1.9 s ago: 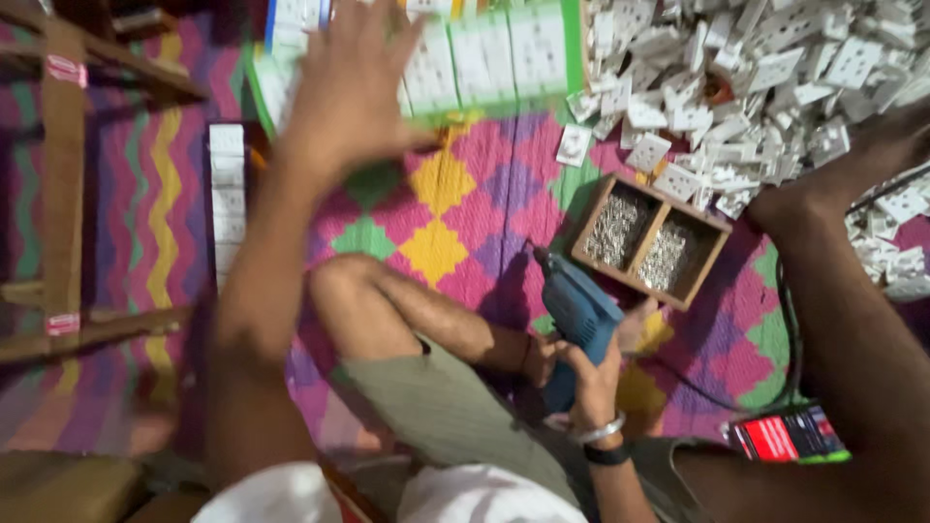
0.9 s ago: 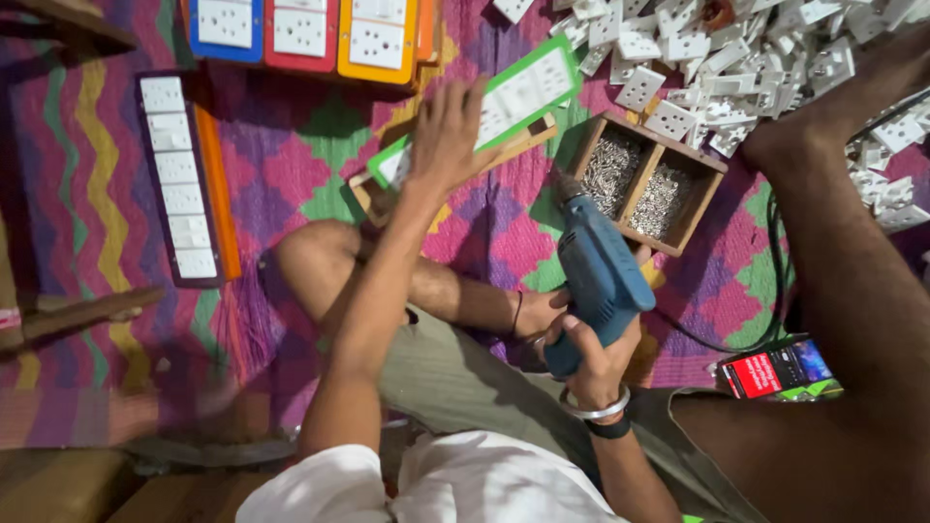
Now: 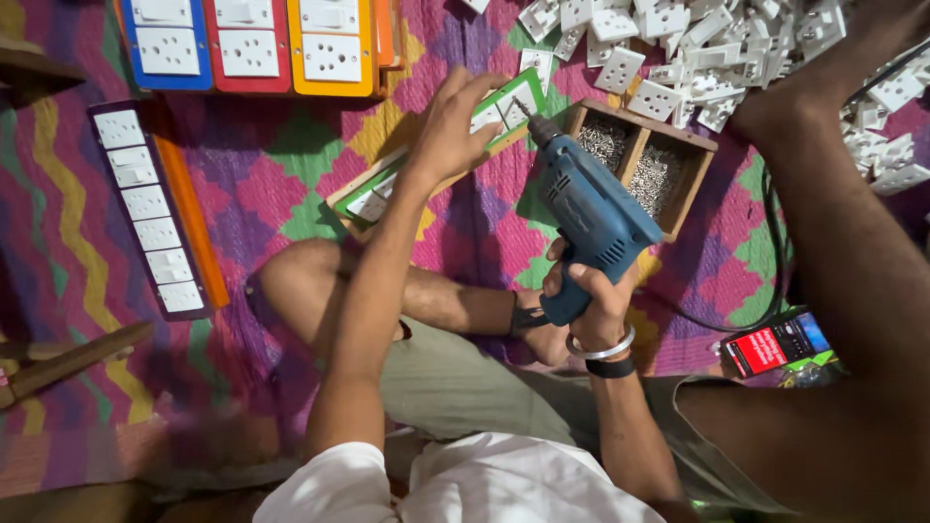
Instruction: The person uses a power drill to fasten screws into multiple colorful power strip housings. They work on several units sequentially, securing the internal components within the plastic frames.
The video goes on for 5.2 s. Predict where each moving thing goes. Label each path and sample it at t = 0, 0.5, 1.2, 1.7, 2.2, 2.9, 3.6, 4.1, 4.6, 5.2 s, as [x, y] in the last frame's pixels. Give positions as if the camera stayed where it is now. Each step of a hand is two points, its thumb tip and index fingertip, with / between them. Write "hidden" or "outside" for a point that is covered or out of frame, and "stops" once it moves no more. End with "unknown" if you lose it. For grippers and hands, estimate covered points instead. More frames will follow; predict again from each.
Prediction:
blue power drill: [593, 211] [600, 211] [600, 213] [597, 215] [581, 225] [572, 238] [567, 237] [551, 239] [534, 255] [524, 253]
green socket panel: [440, 150] [441, 150] [441, 150] [443, 157] [450, 151] [453, 151] [453, 147] [456, 147] [453, 146] [461, 139]
left hand: [498, 124]/[502, 76] [496, 127]/[501, 82] [496, 129]/[501, 81] [496, 133]/[503, 86] [491, 134]/[492, 105] [480, 139]/[480, 104] [468, 152]/[470, 111] [461, 148]/[457, 127] [443, 167]/[441, 129] [438, 172]/[430, 150]
right hand: [578, 269]/[578, 217] [585, 268]/[580, 217] [583, 269]/[576, 224] [580, 269]/[575, 231] [573, 283]/[570, 231] [560, 296]/[556, 247] [556, 292]/[551, 249] [546, 298]/[534, 268] [532, 312]/[527, 266] [523, 309]/[511, 269]

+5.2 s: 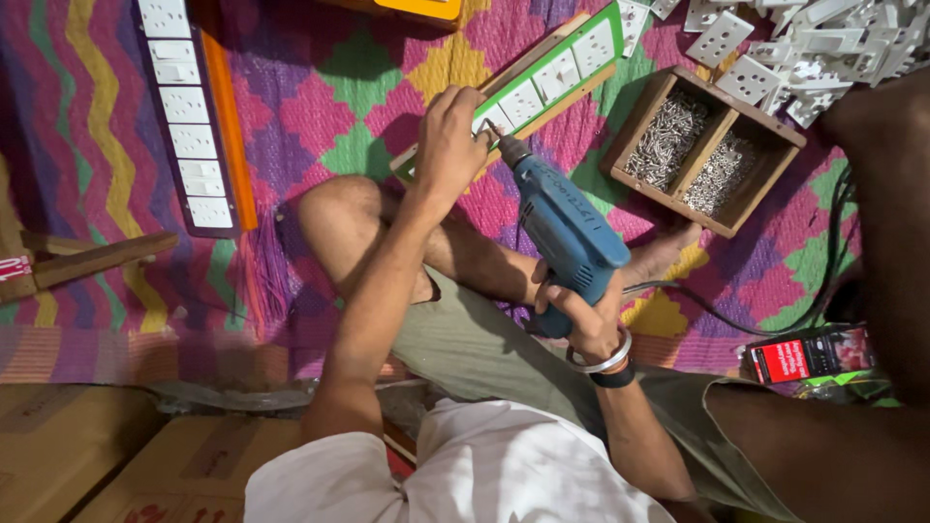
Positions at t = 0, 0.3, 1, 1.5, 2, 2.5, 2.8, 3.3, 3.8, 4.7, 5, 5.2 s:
blue power drill: [567, 232] [566, 233] [576, 232] [540, 244] [544, 239] [523, 251] [524, 247] [521, 248] [521, 253] [516, 250] [542, 248] [634, 254]
left hand: [484, 129]/[480, 103] [486, 127]/[482, 104] [491, 132]/[488, 97] [459, 149]/[456, 120] [466, 147]/[464, 117] [445, 158]/[441, 129] [449, 157]/[440, 129] [451, 154]/[448, 128] [438, 150]/[443, 120] [433, 150]/[435, 130] [451, 156]/[443, 125] [516, 125]/[503, 72]
right hand: [556, 292]/[548, 247] [556, 293]/[550, 251] [565, 290]/[557, 253] [533, 306]/[529, 274] [532, 292]/[533, 276] [513, 311]/[533, 248] [515, 309]/[514, 284] [514, 303]/[536, 236] [515, 315]/[544, 238] [510, 309]/[536, 226] [536, 305]/[544, 263] [612, 309]/[620, 262]

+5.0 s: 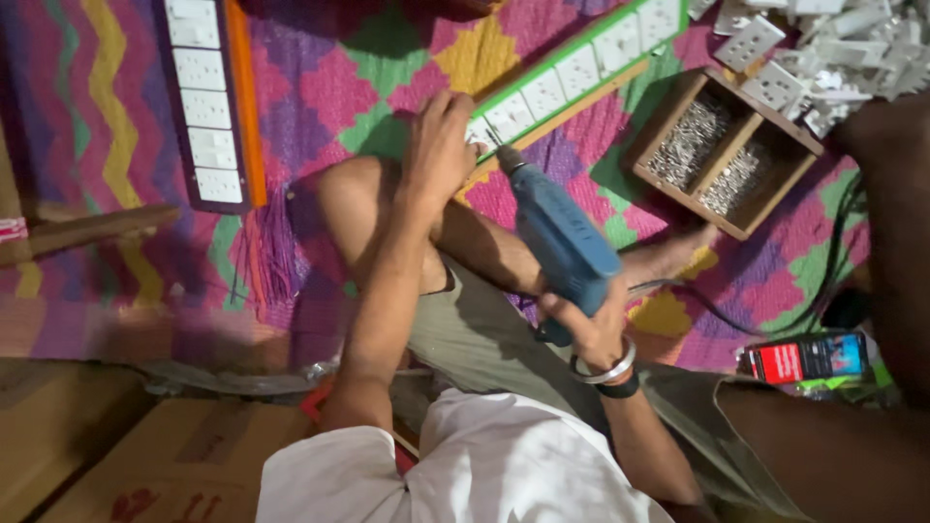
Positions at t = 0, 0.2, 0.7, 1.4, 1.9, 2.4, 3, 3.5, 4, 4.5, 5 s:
blue power drill: [562, 240] [656, 252] [692, 242] [686, 243] [714, 228] [692, 220] [694, 205] [691, 208] [671, 216] [669, 215] [664, 213]
green socket panel: [561, 81] [562, 78] [565, 58] [518, 85] [514, 97] [515, 91] [521, 95] [516, 102] [530, 103] stops
left hand: [472, 140]/[467, 107] [541, 114]/[534, 57] outside [437, 155]/[416, 103] [543, 109]/[559, 32] [533, 141]/[568, 41] [603, 84]/[614, 51] [600, 90]/[613, 53] [586, 96]/[601, 57] stops
right hand: [552, 297]/[562, 255] [631, 305]/[641, 259] [660, 289]/[672, 247] [658, 286]/[669, 239] [685, 277]/[692, 224] [665, 273]/[691, 220] [668, 265]/[670, 212] [667, 259]/[674, 215] [643, 269]/[642, 232] [646, 266]/[645, 227] [639, 261]/[641, 234]

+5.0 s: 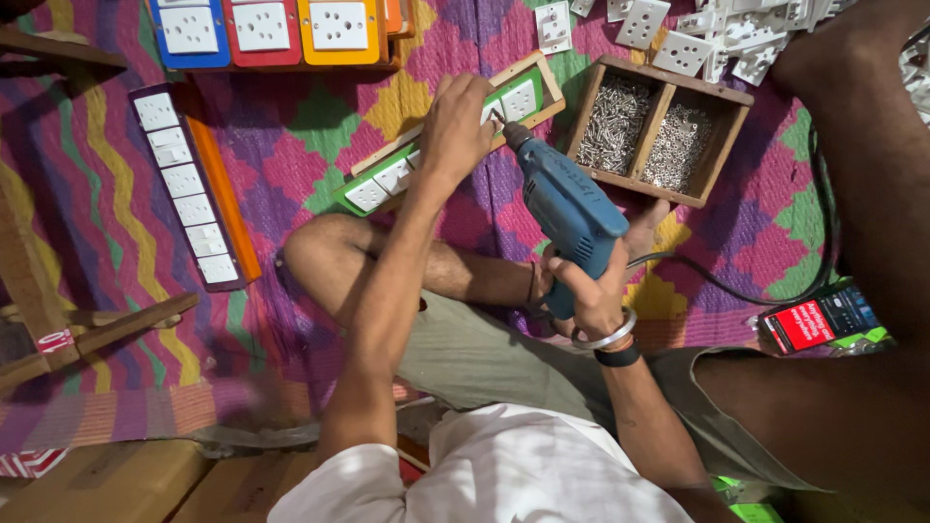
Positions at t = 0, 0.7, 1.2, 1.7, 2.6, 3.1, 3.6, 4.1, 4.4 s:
blue power drill: [568, 209] [559, 220] [557, 220] [560, 222] [558, 218] [558, 222] [550, 233] stops
left hand: [487, 122]/[487, 90] [477, 135]/[477, 105] [475, 133]/[475, 105] [476, 135]/[474, 109] [479, 136]/[474, 107] [476, 151]/[470, 103] [459, 153]/[454, 123] stops
right hand: [556, 260]/[556, 234] [550, 274]/[549, 234] [550, 275]/[546, 235] [553, 277]/[548, 237] [550, 272]/[552, 231] [549, 279]/[546, 242] [543, 291]/[535, 250] stops

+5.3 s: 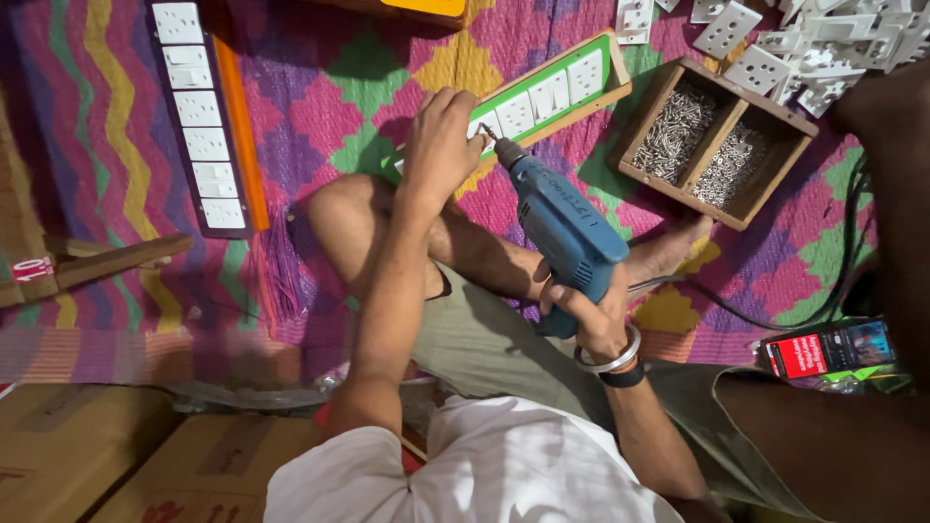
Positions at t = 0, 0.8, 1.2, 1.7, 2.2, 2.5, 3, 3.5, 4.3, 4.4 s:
blue power drill: [567, 230] [558, 236] [540, 240] [543, 237] [544, 239] [543, 237] [542, 237] [538, 237] [521, 244] [520, 244]
left hand: [480, 139]/[472, 110] [462, 155]/[464, 112] [456, 150]/[452, 124] [460, 148]/[452, 122] [463, 149]/[453, 123] [461, 149]/[454, 122] [461, 149]/[452, 121] [457, 150]/[455, 125] [446, 157]/[434, 135] [437, 156]/[435, 134]
right hand: [560, 291]/[551, 243] [549, 298]/[546, 259] [534, 303]/[537, 252] [536, 300]/[532, 264] [537, 299]/[533, 258] [538, 299]/[529, 258] [537, 299]/[531, 257] [527, 295]/[526, 270] [513, 305]/[513, 273] [514, 305]/[514, 273]

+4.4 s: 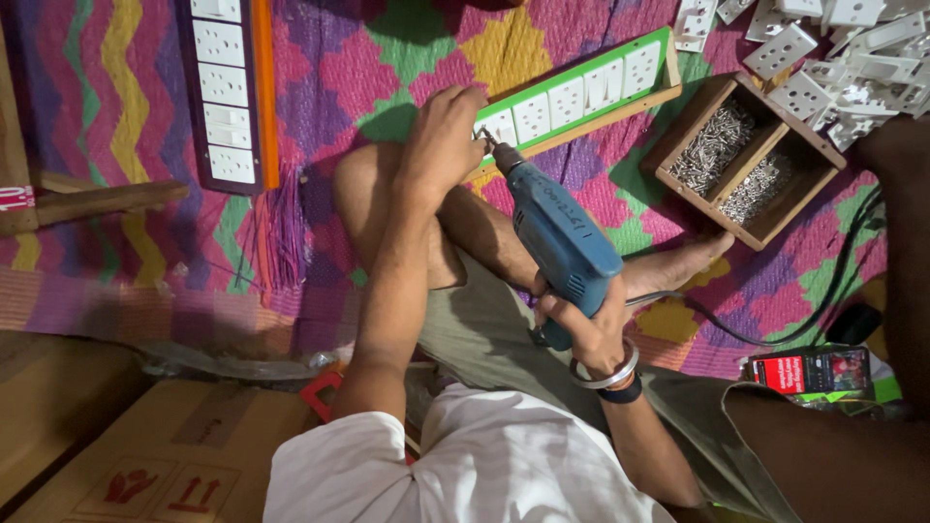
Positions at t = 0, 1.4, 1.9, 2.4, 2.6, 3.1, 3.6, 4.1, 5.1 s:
blue power drill: [562, 238] [564, 236] [562, 241] [542, 237] [538, 237] [630, 258] [694, 276] [694, 269] [678, 274]
green socket panel: [549, 109] [550, 108] [557, 102] [557, 103] [557, 103] [563, 97] [573, 95] [568, 88] [293, 136]
left hand: [475, 133]/[478, 108] [468, 126]/[477, 105] [470, 148]/[474, 107] [455, 138]/[458, 114] [455, 139]/[457, 117] [484, 106]/[479, 94] [527, 72]/[517, 74] [569, 141]/[539, 53] [332, 185]/[246, 152]
right hand: [550, 300]/[550, 266] [551, 294]/[580, 226] [547, 301]/[555, 257] [534, 297]/[571, 208] [533, 296]/[571, 213] [615, 312]/[619, 266] [676, 312]/[683, 271] [676, 303]/[684, 269] [662, 307]/[665, 272]

